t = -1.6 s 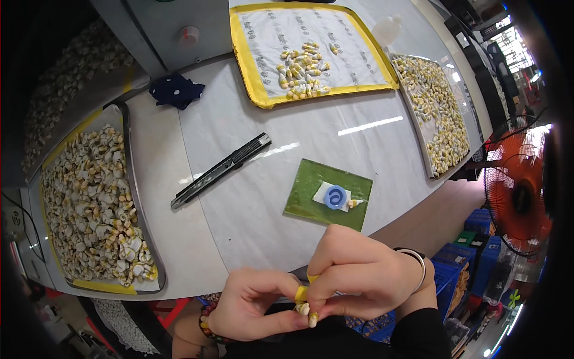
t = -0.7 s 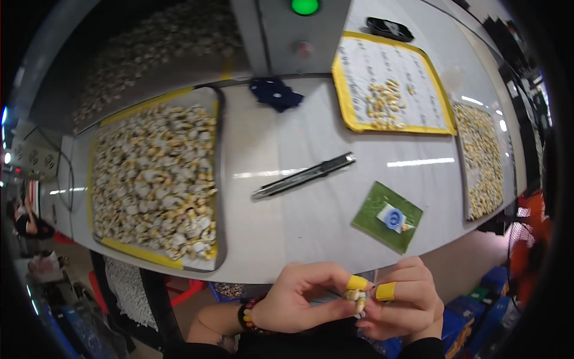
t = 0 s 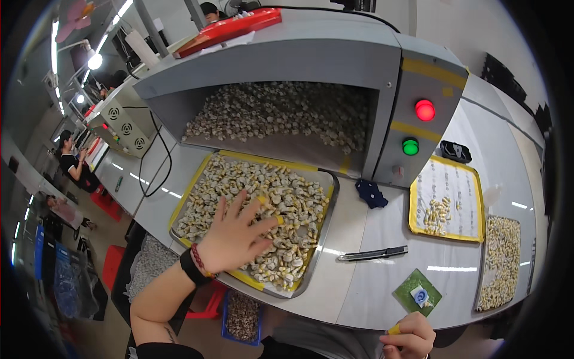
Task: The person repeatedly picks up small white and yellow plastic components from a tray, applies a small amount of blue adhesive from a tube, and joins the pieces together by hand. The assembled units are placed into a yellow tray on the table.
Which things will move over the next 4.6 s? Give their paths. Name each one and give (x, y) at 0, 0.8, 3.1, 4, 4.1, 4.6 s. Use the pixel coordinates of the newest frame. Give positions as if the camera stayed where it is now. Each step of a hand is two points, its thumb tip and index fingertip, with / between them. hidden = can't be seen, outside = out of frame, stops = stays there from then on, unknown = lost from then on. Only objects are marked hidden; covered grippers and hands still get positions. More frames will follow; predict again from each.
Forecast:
white and yellow figurine body: hidden hidden hidden (353, 326) (353, 327) (376, 338)
left hand: (268, 244)/(271, 220) (208, 188)/(205, 179) (315, 149)/(314, 135) (347, 340)/(354, 316) (348, 340)/(355, 316) (374, 351)/(381, 330)
right hand: (386, 344)/(389, 337) (385, 341)/(385, 337) (379, 329)/(378, 326) (450, 220)/(451, 216) (451, 221)/(452, 217) (378, 351)/(382, 345)

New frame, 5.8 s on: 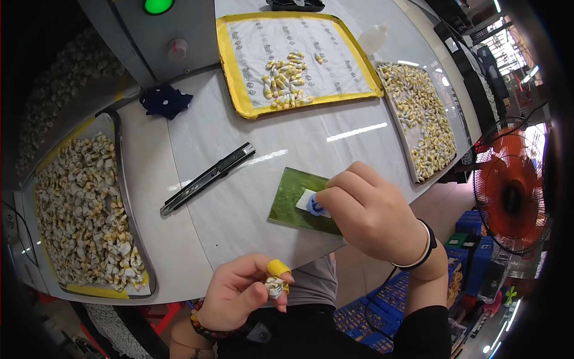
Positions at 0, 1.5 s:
white and yellow figurine body: (275, 287) (303, 300)
left hand: (253, 290)/(286, 272) (295, 300)/(303, 291)
right hand: (338, 216)/(337, 205) (326, 294)/(319, 288)

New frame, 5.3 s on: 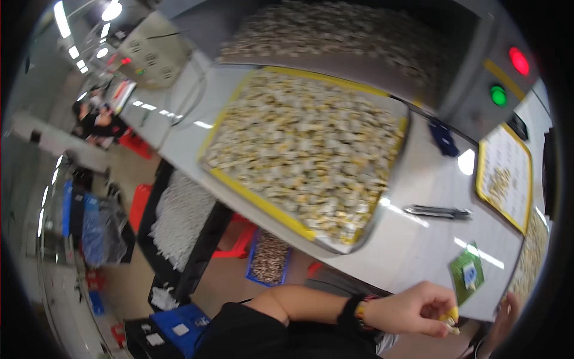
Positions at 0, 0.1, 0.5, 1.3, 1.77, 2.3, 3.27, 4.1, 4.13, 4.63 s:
white and yellow figurine body: (450, 327) (444, 321) (423, 309) (426, 303) (419, 314) (425, 318) (424, 309) (372, 269) (356, 227) hidden
small white and yellow limb piece: hidden hidden (470, 276) (453, 295) (439, 309) (429, 316) (423, 309) hidden hidden hidden
small white and yellow limb piece: (456, 331) (450, 328) (425, 317) (429, 313) (423, 325) (425, 329) (423, 319) hidden hidden hidden
left hand: (444, 333)/(449, 320) (427, 331)/(439, 315) (420, 316)/(427, 300) (425, 320)/(426, 292) (414, 326)/(431, 304) (412, 331)/(431, 309) (417, 320)/(427, 310) (365, 271)/(383, 244) (353, 243)/(367, 210) (299, 61)/(293, 49)
right hand: (505, 306)/(508, 300) (499, 296)/(501, 291) (472, 285)/(476, 277) (464, 284)/(467, 274) (441, 313)/(451, 307) (433, 315)/(442, 318) (431, 321)/(438, 310) (439, 348)/(454, 324) (445, 347)/(460, 324) (450, 334)/(457, 327)

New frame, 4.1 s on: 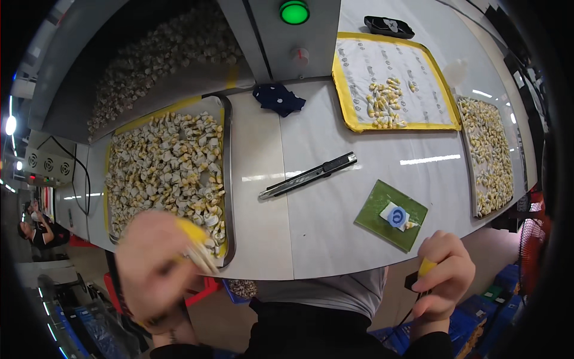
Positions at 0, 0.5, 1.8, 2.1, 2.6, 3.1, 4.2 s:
white and yellow figurine body: hidden hidden (322, 286) (318, 305) (322, 301) (328, 300) (347, 289)
left hand: (210, 269)/(200, 237) (141, 103)/(134, 94) (310, 291)/(333, 277) (312, 310)/(333, 306) (307, 312)/(331, 294) (316, 316)/(339, 289) (337, 282)/(347, 288)
right hand: (401, 328)/(415, 289) (408, 304)/(421, 285) (396, 115)/(400, 111) (394, 113)/(394, 106) (396, 106)/(396, 102) (412, 232)/(411, 221) (367, 291)/(367, 282)

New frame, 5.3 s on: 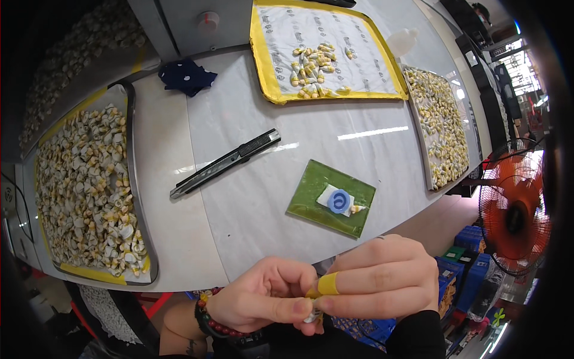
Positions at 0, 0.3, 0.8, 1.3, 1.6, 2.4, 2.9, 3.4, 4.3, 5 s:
white and yellow figurine body: (312, 313) (313, 312) (315, 307) (313, 306) (279, 317) (265, 312) (270, 320) (266, 319) (302, 318) (306, 317)
small white and yellow limb piece: hidden hidden hidden hidden hidden hidden (348, 210) (340, 240) (315, 310) (312, 310)
small white and yellow limb piece: hidden hidden (328, 314) (302, 324) (284, 329) (265, 322) (279, 333) (278, 333) (318, 325) (319, 327)
left hand: (300, 309)/(313, 307) (301, 307)/(314, 307) (316, 319)/(315, 297) (318, 316)/(315, 290) (283, 345)/(292, 295) (263, 326)/(275, 293) (267, 338)/(271, 298) (271, 338)/(258, 298) (308, 327)/(304, 301) (306, 324)/(305, 303)
right hand: (338, 301)/(325, 301) (336, 302)/(326, 303) (339, 308)/(337, 307) (341, 311)/(336, 311) (488, 161)/(493, 156) (448, 147)/(449, 146) (372, 216)/(365, 203) (361, 214)/(349, 197) (322, 306)/(328, 305) (318, 310)/(328, 305)

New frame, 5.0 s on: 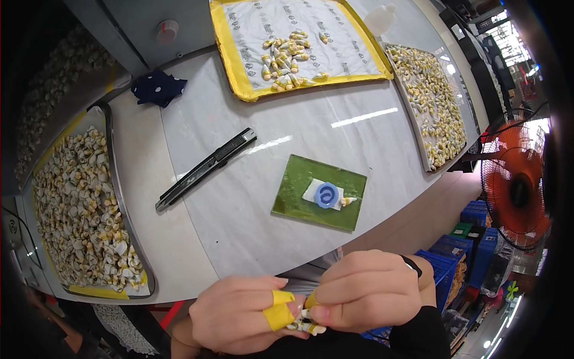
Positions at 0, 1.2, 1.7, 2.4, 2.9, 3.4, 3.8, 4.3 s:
translucent white glue bottle: (379, 20) (379, 20) (379, 20) (379, 20) (379, 20) (379, 20) (368, 14) (398, 173)
white and yellow figurine body: (301, 320) (303, 315) (310, 313) (319, 316) hidden hidden hidden hidden
small white and yellow limb piece: (317, 329) (311, 330) (320, 327) (330, 326) hidden hidden hidden hidden
left hand: (304, 326)/(299, 307) (307, 324)/(306, 307) (313, 326)/(314, 302) (310, 325)/(301, 305) (62, 120)/(55, 100) (82, 76)/(80, 55) outside (209, 300)/(211, 292)
right hand: (313, 312)/(321, 309) (310, 332)/(310, 315) (324, 326)/(323, 312) (314, 319)/(326, 309) (349, 307)/(371, 281) (404, 238)/(417, 230) (383, 18)/(390, 9) (391, 187)/(398, 161)

